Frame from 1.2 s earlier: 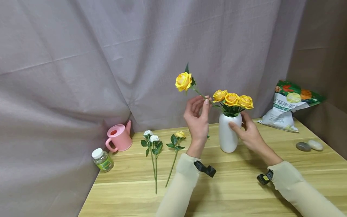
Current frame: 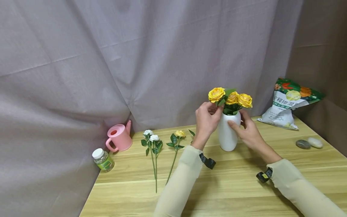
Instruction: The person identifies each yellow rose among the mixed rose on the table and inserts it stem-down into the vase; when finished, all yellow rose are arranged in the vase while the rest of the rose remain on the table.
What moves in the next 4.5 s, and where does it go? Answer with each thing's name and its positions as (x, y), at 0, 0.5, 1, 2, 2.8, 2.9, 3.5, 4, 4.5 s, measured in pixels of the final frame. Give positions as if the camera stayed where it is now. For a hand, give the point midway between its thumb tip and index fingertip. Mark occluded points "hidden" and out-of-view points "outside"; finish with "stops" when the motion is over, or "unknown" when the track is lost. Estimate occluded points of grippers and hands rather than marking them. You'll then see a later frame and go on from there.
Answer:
yellow rose: (179, 136) (179, 136) (179, 136) (179, 136) (179, 135) (180, 133) (184, 116) (174, 81) (177, 69)
left hand: (227, 107) (227, 111) (228, 106) (188, 129) (184, 145) (184, 142) (190, 126) (189, 96) (197, 83)

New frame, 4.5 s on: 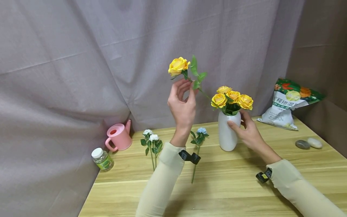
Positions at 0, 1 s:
yellow rose: (179, 68) (230, 100)
left hand: (198, 82) (233, 110)

